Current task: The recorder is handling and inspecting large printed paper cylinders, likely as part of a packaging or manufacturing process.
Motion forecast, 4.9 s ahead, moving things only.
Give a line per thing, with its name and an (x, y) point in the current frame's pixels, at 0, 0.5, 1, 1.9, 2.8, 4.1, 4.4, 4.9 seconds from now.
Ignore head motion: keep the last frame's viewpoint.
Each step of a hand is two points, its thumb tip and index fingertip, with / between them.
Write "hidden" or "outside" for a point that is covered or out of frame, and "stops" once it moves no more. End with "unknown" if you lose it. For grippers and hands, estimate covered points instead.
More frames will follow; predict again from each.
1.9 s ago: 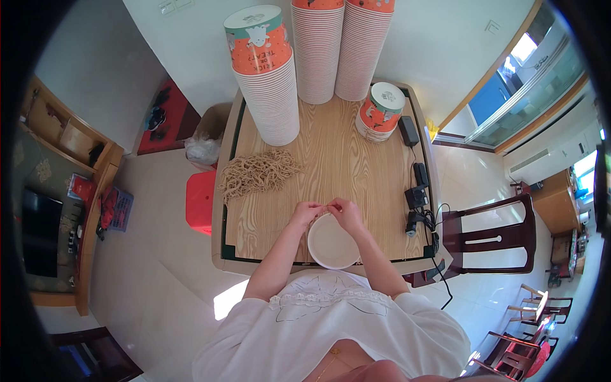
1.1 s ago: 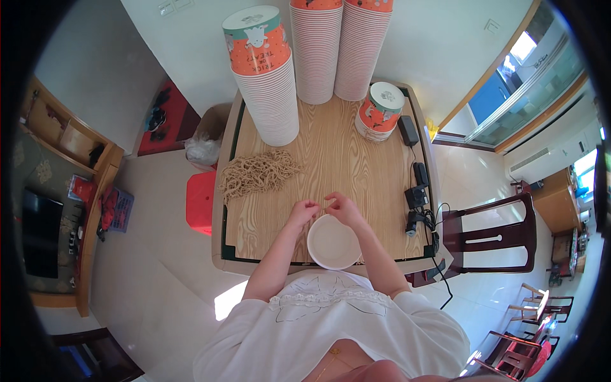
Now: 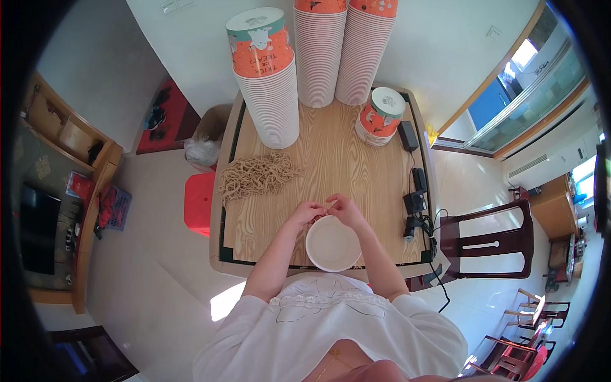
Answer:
right hand: (330, 212)/(328, 202) (328, 210)/(330, 209) (328, 205)/(329, 208) (330, 207)/(330, 210) (330, 212)/(330, 218) (332, 214)/(333, 209) (333, 218)/(332, 212) (336, 220)/(333, 216)

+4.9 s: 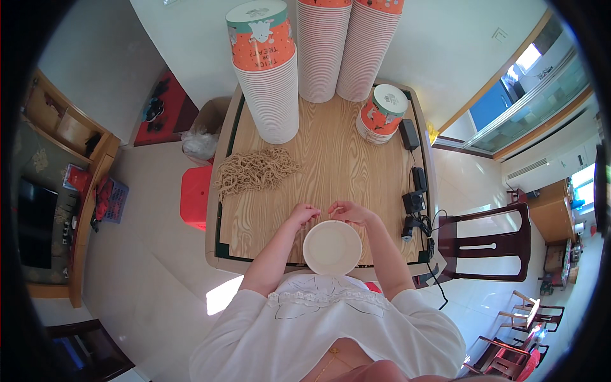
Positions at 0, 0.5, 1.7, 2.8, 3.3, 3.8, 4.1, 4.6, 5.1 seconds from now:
orange printed paper bucket: (332, 248) (333, 229) (323, 214) (302, 244) (301, 235) stops
piece of brown twine: (324, 214) (339, 203) (313, 211) (318, 216) (318, 209) (315, 213) (320, 212) stops
left hand: (320, 211)/(318, 214) (317, 193)/(319, 192) (288, 210)/(288, 209) (311, 227)/(306, 223) (307, 215)/(305, 210) (319, 220)/(318, 213) (308, 216)/(307, 214) (318, 212)/(318, 211) (318, 214)/(318, 212)
right hand: (334, 218)/(331, 213) (340, 205)/(342, 200) (318, 214)/(319, 208) (323, 218)/(319, 213) (329, 209)/(329, 207) (323, 216)/(322, 213) (332, 213)/(331, 211) (326, 213)/(326, 211) (325, 211)/(327, 214)

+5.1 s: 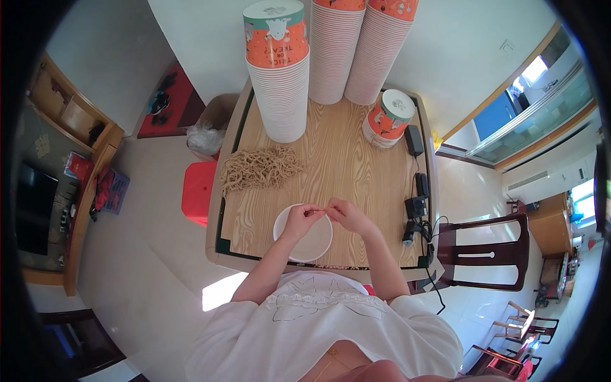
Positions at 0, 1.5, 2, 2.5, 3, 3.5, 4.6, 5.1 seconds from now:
orange printed paper bucket: (303, 234) (302, 233) (301, 233) (303, 231) (337, 244) stops
piece of brown twine: (325, 211) (325, 223) (326, 223) (327, 211) (331, 214) (337, 216) (334, 226) (330, 228)
left hand: (323, 214)/(322, 212) (324, 225)/(320, 224) (325, 226)/(322, 225) (321, 215)/(322, 211) (332, 209)/(329, 210) (337, 210)/(337, 211) (330, 213)/(330, 215) (327, 206)/(325, 217)
right hand: (329, 211)/(331, 214) (333, 228)/(331, 224) (332, 226)/(331, 223) (336, 214)/(336, 213) (333, 205)/(334, 205) (335, 201)/(337, 204) (336, 206)/(338, 207) (334, 206)/(336, 206)

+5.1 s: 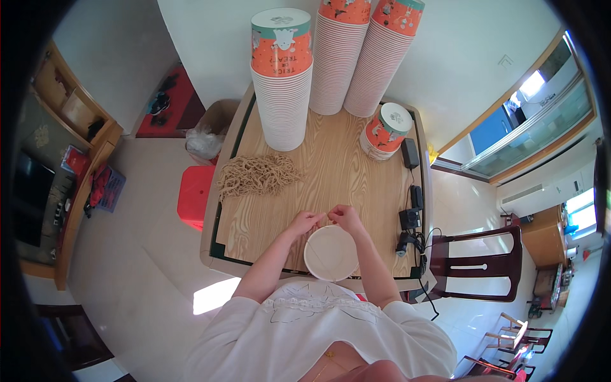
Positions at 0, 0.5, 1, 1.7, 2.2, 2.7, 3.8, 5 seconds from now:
left hand: (323, 215)/(319, 226) (322, 225)/(328, 221) (325, 226)/(328, 223) (325, 218)/(326, 219) (322, 214)/(323, 217) (321, 213)/(322, 214) (322, 215)/(323, 215) (315, 213)/(316, 214)

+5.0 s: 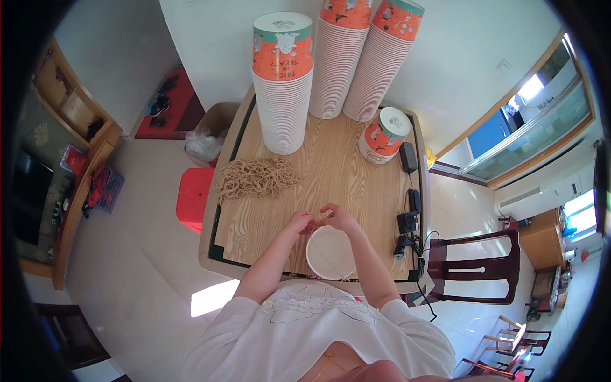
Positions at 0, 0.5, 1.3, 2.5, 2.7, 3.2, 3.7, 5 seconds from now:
right hand: (323, 222)/(323, 213) (325, 223)/(324, 211) (326, 223)/(325, 212) (325, 220)/(325, 216) (324, 218)/(325, 218) (325, 215)/(325, 217) (328, 221)/(328, 222) (327, 226)/(328, 229)

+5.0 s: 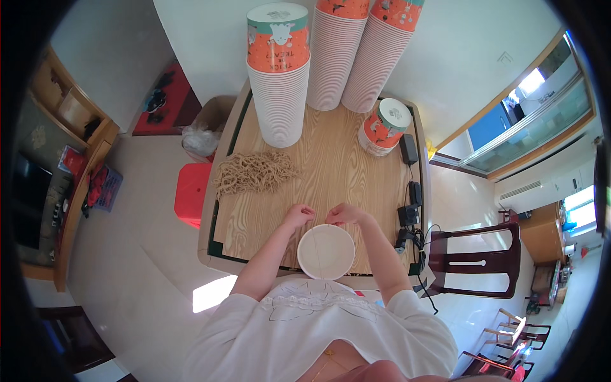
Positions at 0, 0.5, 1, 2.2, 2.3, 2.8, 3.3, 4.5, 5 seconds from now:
orange printed paper bucket: (326, 252) (326, 252) (324, 252) (312, 233) (307, 224) (306, 209) (317, 179) (406, 115) (395, 115)
left hand: (315, 215)/(315, 213) (324, 220)/(325, 218) (319, 218)/(319, 219) (287, 227)/(285, 221) (282, 221)/(282, 214) (279, 202)/(281, 197) (321, 200)/(306, 179) (425, 136)/(425, 134) (416, 137)/(415, 135)
right hand: (327, 220)/(328, 223) (329, 220)/(329, 224) (330, 222)/(330, 225) (340, 221)/(339, 215) (340, 219)/(338, 212) (338, 204)/(330, 204) (349, 191)/(346, 190) (436, 129)/(432, 124) (426, 120)/(422, 117)

